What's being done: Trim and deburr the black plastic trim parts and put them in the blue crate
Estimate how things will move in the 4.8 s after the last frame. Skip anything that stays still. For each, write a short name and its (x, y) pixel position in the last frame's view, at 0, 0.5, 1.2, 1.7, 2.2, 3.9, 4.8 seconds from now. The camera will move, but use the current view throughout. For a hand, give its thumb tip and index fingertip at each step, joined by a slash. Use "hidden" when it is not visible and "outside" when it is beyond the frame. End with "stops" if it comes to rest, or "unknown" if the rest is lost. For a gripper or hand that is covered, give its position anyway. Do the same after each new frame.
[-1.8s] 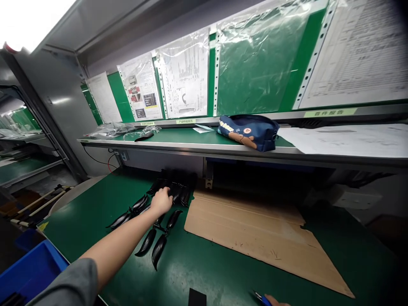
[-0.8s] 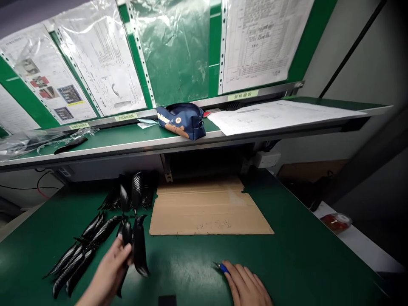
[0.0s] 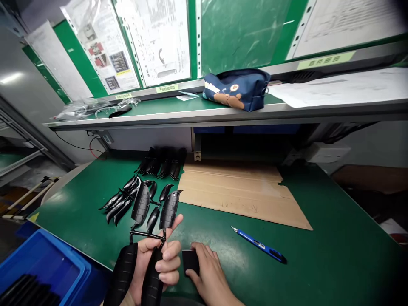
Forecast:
red and black sanding pad: (190, 261) (218, 246) (222, 249) (206, 263) (213, 246) (217, 273) (212, 274)
bunch of black plastic trim parts: (148, 236) (178, 238) (184, 246) (181, 247) (180, 250) (182, 248) (197, 252)
left hand: (159, 242)/(180, 220) (180, 245)/(190, 234) (190, 243)/(186, 271) (187, 248)/(183, 273) (182, 249)/(192, 258) (182, 236)/(187, 239) (203, 266)/(188, 257)
right hand: (194, 270)/(191, 253) (215, 242)/(214, 235) (220, 257)/(212, 237) (215, 261)/(200, 245) (216, 257)/(201, 240) (227, 260)/(217, 247) (207, 264)/(205, 259)

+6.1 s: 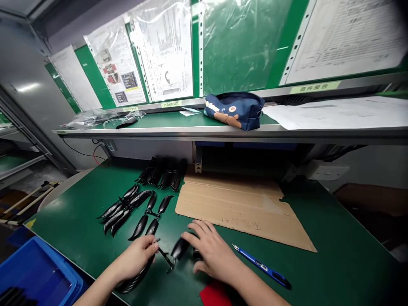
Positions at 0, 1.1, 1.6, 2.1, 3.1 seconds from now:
blue utility knife: (263, 267) hidden hidden hidden (249, 284)
bunch of black plastic trim parts: (163, 257) (148, 247) (181, 242) (174, 272) outside
left hand: (160, 239)/(154, 250) (143, 221)/(149, 228) (176, 246)/(182, 240) (175, 258)/(188, 249) (204, 295)/outside

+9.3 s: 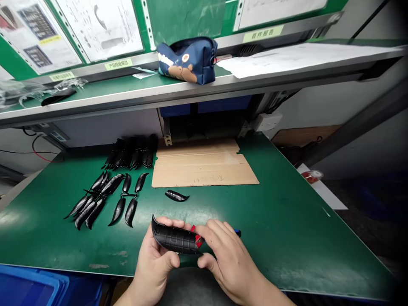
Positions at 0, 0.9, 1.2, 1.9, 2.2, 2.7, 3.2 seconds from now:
blue utility knife: (233, 233) (213, 226) (209, 225) (189, 220) (194, 217) (216, 233) (211, 232)
bunch of black plastic trim parts: (175, 238) (174, 230) (158, 221) (163, 236) (166, 222) (164, 232) (164, 234)
left hand: (173, 256)/(167, 223) (172, 237)/(167, 219) (156, 210)/(161, 207) (170, 247)/(173, 236) (167, 228)/(172, 216) (163, 239)/(164, 221) (162, 240)/(163, 222)
right hand: (199, 265)/(194, 235) (194, 245)/(197, 246) (198, 221)/(203, 224) (181, 226)/(174, 229) (182, 226)/(183, 213) (181, 247)/(190, 240) (184, 249)/(187, 240)

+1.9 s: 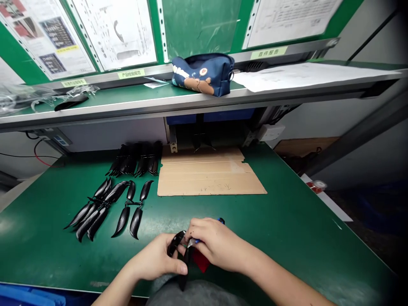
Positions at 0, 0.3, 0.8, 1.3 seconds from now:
blue utility knife: (205, 233) (212, 231) (236, 248) (232, 247)
bunch of black plastic trim parts: (179, 251) (181, 235) (180, 247) (180, 249)
left hand: (189, 264)/(189, 252) (183, 242)/(186, 229) (180, 254)/(178, 233) (179, 256)/(177, 235)
right hand: (197, 240)/(190, 243) (200, 241)/(199, 226) (201, 265)/(207, 256) (207, 267)/(204, 256)

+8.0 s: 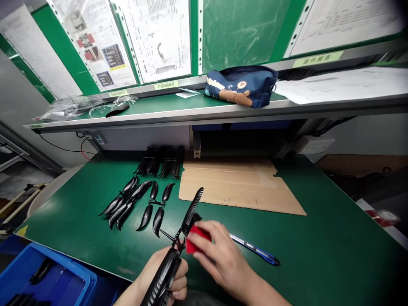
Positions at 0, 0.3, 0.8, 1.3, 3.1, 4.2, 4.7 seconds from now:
red and black sanding pad: (198, 239) (217, 215) (211, 231) (204, 248) hidden hidden hidden
bunch of black plastic trim parts: (175, 242) (178, 241) (177, 235) (182, 242) (166, 237) (151, 222) hidden
left hand: (178, 245)/(173, 266) (180, 242)/(189, 246) (179, 236)/(187, 239) (181, 250)/(171, 251) (164, 234)/(151, 243) (142, 206)/(149, 215) unknown
right hand: (202, 254)/(191, 235) (214, 230)/(207, 212) (224, 236)/(206, 228) (200, 254)/(191, 228) unknown

